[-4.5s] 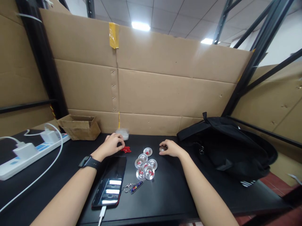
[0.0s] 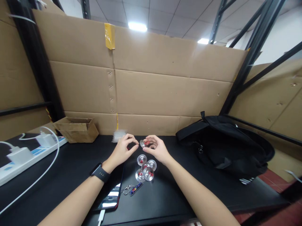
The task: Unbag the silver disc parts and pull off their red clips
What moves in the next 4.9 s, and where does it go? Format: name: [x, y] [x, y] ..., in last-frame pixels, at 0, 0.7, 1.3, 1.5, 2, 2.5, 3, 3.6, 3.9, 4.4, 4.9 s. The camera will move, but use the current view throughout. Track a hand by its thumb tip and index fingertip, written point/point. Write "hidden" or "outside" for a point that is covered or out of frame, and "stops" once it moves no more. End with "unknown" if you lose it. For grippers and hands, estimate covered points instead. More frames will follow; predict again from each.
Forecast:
silver metal disc: [143, 144] [146, 145] [162, 150] [162, 150] [161, 151] [161, 150] [162, 150] [160, 149] hidden hidden hidden
silver metal disc: [142, 160] [142, 160] [142, 160] [142, 160] [142, 160] [142, 160] [142, 160] [141, 160] [142, 151] [149, 145] [159, 148]
red clip: [147, 143] [139, 147] [126, 149] [126, 148] [126, 149] hidden hidden hidden hidden hidden hidden
red clip: [142, 161] [142, 161] [142, 161] [142, 161] [142, 161] [142, 161] [141, 161] [144, 155] [145, 152] [134, 146] [125, 147]
left hand: [138, 145]/[138, 145] [136, 147]/[136, 148] [125, 149]/[124, 148] [125, 149]/[124, 149] [124, 150]/[124, 148] [127, 150]/[128, 148] [141, 161]/[143, 161] [142, 160]/[140, 160] [141, 152]/[140, 153] [131, 146]/[130, 147] [123, 146]/[121, 147]
right hand: [143, 151]/[146, 140] [145, 151]/[148, 139] [166, 152]/[163, 148] [167, 153]/[163, 149] [164, 154]/[161, 149] [164, 154]/[160, 149] [162, 152]/[159, 147] [155, 152]/[152, 146] [143, 159]/[142, 144] [151, 152]/[148, 142] [162, 153]/[159, 148]

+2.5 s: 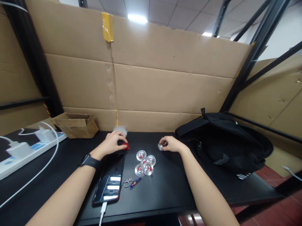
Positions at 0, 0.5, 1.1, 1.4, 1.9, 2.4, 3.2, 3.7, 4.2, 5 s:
silver metal disc: [141, 155] [142, 155] [141, 155] [142, 147] [148, 141] [158, 144] [160, 146] stops
silver metal disc: [148, 169] [148, 169] [148, 169] [148, 169] [148, 169] [148, 169] [148, 169] [148, 169] [147, 170] [142, 143]
red clip: [142, 157] [141, 157] [144, 151] [145, 148] [133, 142] [124, 143] hidden hidden hidden hidden
red clip: [150, 169] [150, 169] [150, 169] [150, 169] [150, 169] [150, 169] [150, 169] [150, 169] [148, 160] [144, 145]
left hand: [127, 146]/[128, 144] [141, 157]/[142, 157] [141, 155]/[140, 156] [140, 148]/[140, 148] [131, 142]/[130, 143] [123, 142]/[121, 143] [123, 141]/[123, 143] [121, 139]/[125, 141] [126, 141]/[128, 141] [140, 147]/[141, 146]
right hand: [163, 150]/[160, 145] [162, 148]/[158, 143] [155, 148]/[152, 142] [143, 155]/[141, 140] [150, 147]/[148, 138] [161, 149]/[158, 144] [163, 150]/[160, 146] [155, 161]/[152, 153] [150, 172]/[152, 170] [146, 145]/[146, 147]

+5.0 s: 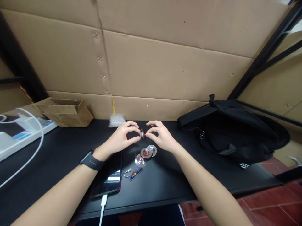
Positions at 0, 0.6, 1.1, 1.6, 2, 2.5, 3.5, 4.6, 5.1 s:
silver metal disc: [142, 133] [142, 133] [141, 135] [147, 133] [162, 131] [162, 134] [163, 135] hidden hidden
silver metal disc: [146, 153] [146, 153] [146, 153] [146, 153] [146, 153] [146, 153] [146, 153] [145, 143] [148, 136]
red clip: [145, 134] [143, 135] [144, 137] [134, 132] [126, 132] hidden hidden hidden hidden
red clip: [145, 153] [145, 153] [145, 153] [145, 153] [145, 153] [145, 153] [145, 153] [146, 145] [130, 133]
left hand: [140, 137]/[141, 135] [140, 135]/[141, 135] [140, 135]/[140, 136] [132, 131]/[131, 131] [125, 129]/[123, 130] [124, 131]/[122, 132] [129, 132]/[130, 132] [143, 144]/[144, 144] [127, 132]/[126, 132]
right hand: [146, 135]/[147, 137] [143, 136]/[143, 137] [139, 145]/[141, 131] [146, 139]/[148, 129] [162, 136]/[162, 130] [162, 140]/[162, 133] [152, 160]/[147, 156] [146, 143]/[144, 142] [151, 133]/[151, 135]

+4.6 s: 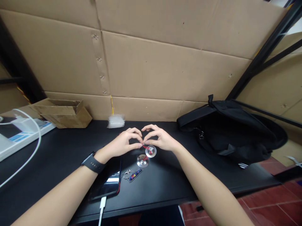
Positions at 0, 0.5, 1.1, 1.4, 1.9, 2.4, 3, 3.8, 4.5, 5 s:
silver metal disc: [144, 144] [148, 137] [162, 134] [162, 135] [162, 136] [162, 136] [162, 136] hidden hidden hidden
silver metal disc: [143, 161] [143, 161] [143, 161] [143, 161] [143, 161] [143, 161] [142, 162] [141, 133] [141, 136] [145, 133]
red clip: [145, 146] [129, 133] [123, 134] hidden hidden hidden hidden hidden hidden hidden
red clip: [144, 159] [144, 159] [144, 159] [144, 159] [144, 159] [144, 159] [142, 148] [139, 134] [144, 136] [136, 134]
left hand: [142, 145]/[143, 145] [126, 133]/[125, 133] [121, 133]/[120, 134] [121, 132]/[120, 133] [122, 132]/[121, 133] [123, 132]/[122, 133] [126, 132]/[125, 134] [139, 135]/[139, 134] [139, 135]/[139, 135] [134, 131]/[134, 131]
right hand: [145, 144]/[143, 143] [151, 134]/[150, 136] [164, 130]/[163, 133] [163, 130]/[164, 133] [161, 130]/[163, 134] [153, 146]/[151, 142] [145, 159]/[145, 158] [143, 135]/[144, 135] [140, 145]/[141, 131] [145, 139]/[145, 128]

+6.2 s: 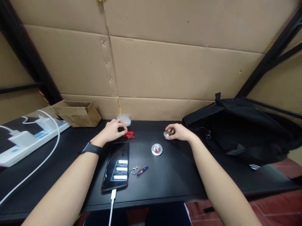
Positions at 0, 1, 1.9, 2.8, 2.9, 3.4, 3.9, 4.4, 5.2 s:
left hand: [128, 131]/[127, 131] [130, 129]/[133, 128] [124, 130]/[128, 126] [129, 130]/[132, 132] [129, 130]/[132, 133] [130, 130]/[132, 133] [132, 129]/[133, 131] [133, 130]/[135, 129] [142, 139]/[142, 140]
right hand: [169, 139]/[166, 132] [169, 139]/[167, 134] [169, 140]/[167, 133] [170, 140]/[167, 132] [169, 140]/[167, 131] [168, 139]/[167, 131] [169, 140]/[167, 130] [161, 155]/[154, 146] [161, 153]/[151, 139]

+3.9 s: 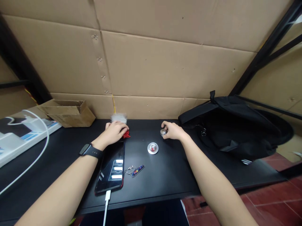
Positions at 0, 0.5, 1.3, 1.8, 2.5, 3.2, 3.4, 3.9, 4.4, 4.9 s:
silver metal disc: [152, 148] [153, 148] [151, 146] [149, 146] [145, 137] [148, 131] [155, 125] [162, 121] [165, 123] [164, 131]
red clip: [153, 149] [153, 149] [151, 147] [149, 147] [145, 138] [139, 131] [130, 126] [124, 131] hidden hidden
left hand: [127, 128]/[128, 131] [128, 129]/[130, 128] [138, 138]/[138, 139] [139, 143]/[139, 144] [144, 138]/[145, 138] [136, 128]/[136, 129] [128, 124]/[126, 125] [122, 130]/[121, 131] [123, 127]/[123, 130] [123, 126]/[123, 127]
right hand: [165, 138]/[163, 129] [156, 153]/[149, 145] [156, 151]/[147, 138] [154, 150]/[145, 138] [147, 144]/[143, 130] [152, 137]/[149, 127] [157, 131]/[157, 123] [164, 127]/[167, 121] [164, 127]/[164, 121] [167, 136]/[164, 128]

